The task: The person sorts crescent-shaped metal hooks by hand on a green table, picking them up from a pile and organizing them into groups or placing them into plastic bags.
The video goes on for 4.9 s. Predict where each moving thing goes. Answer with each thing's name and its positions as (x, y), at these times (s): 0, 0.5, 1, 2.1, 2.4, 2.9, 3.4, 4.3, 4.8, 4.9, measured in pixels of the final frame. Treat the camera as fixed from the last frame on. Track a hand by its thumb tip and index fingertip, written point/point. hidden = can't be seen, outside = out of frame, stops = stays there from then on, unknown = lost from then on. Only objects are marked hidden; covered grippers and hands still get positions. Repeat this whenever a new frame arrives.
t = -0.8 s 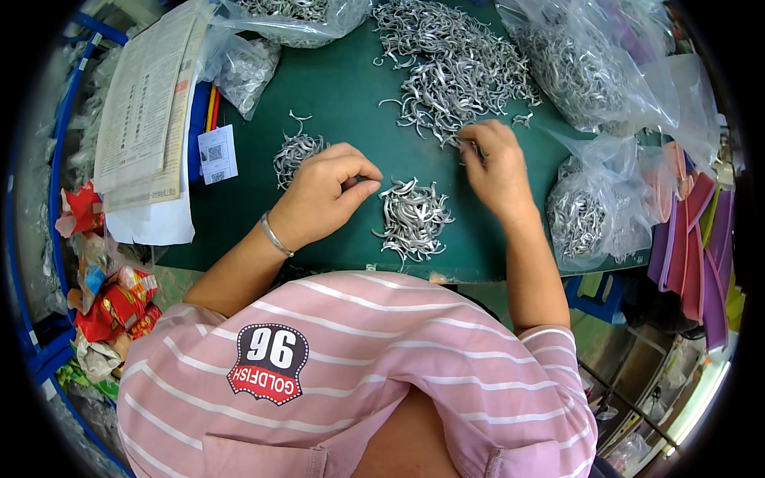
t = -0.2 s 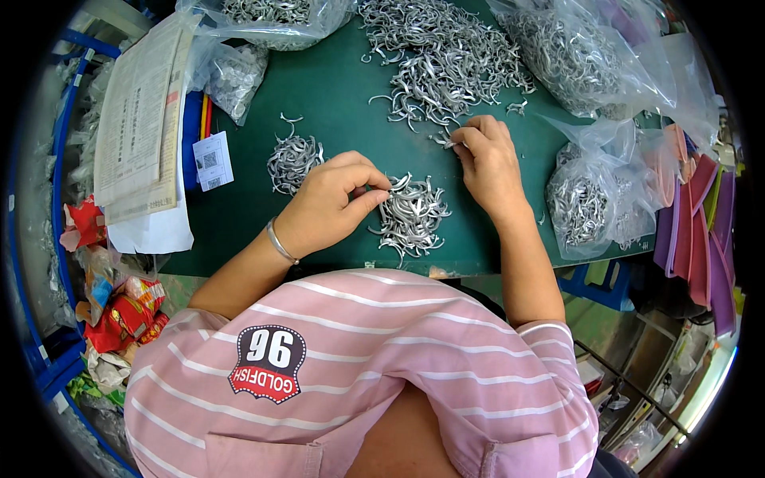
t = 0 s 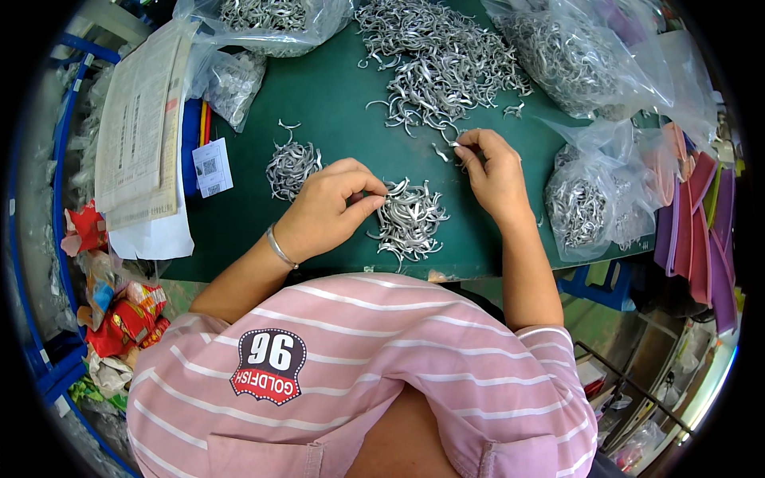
curved silver metal hook: (452, 142) (465, 154) (527, 166) (435, 204) (406, 185) (295, 148) hidden hidden hidden hidden
curved silver metal hook: hidden hidden hidden hidden hidden hidden hidden (473, 169) (398, 199) (392, 193)
left hand: (376, 200)/(380, 194) (375, 204)/(380, 197) (371, 204)/(376, 198) (424, 209)/(428, 188) (399, 191)/(400, 177) (291, 154)/(292, 143) (402, 188)/(412, 178) (401, 201)/(403, 191) (390, 206)/(391, 196) (382, 199)/(381, 191)
right hand: (462, 153)/(465, 143) (474, 158)/(476, 152) (537, 175)/(541, 170) (444, 211)/(449, 204) (463, 191)/(463, 183) (484, 157)/(483, 150) (480, 162)/(480, 159) (488, 169)/(488, 163) (461, 173)/(462, 164) (465, 169)/(467, 162)

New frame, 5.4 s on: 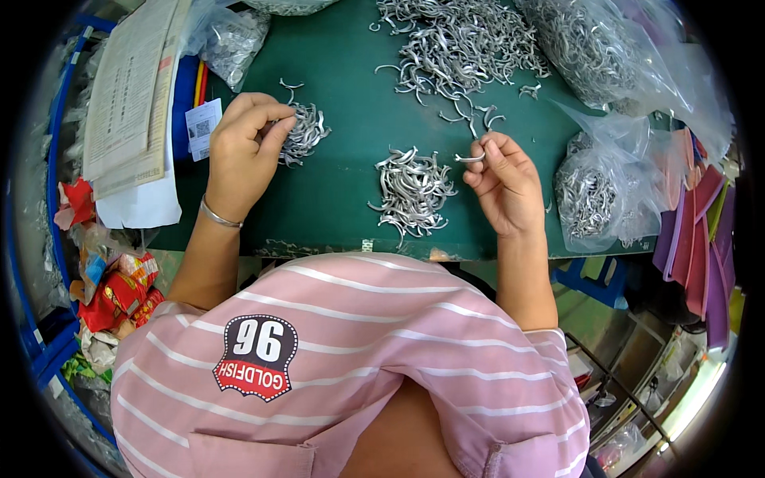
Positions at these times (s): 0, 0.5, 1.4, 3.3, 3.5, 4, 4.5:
curved silver metal hook: (470, 159) (411, 185) hidden hidden hidden hidden hidden
curved silver metal hook: hidden hidden hidden (438, 116) (448, 117) (415, 154) hidden
left hand: (290, 122)/(291, 116) (400, 187)/(405, 181) (357, 130)/(359, 123) (391, 138)/(398, 129) (390, 139)/(398, 130) (402, 161)/(408, 153) (409, 151)/(409, 119)
right hand: (493, 144)/(484, 140) (467, 145)/(464, 140) (458, 136)/(461, 129) (453, 125)/(453, 120) (453, 130)/(457, 127) (408, 79)/(405, 74) (450, 89)/(450, 76)

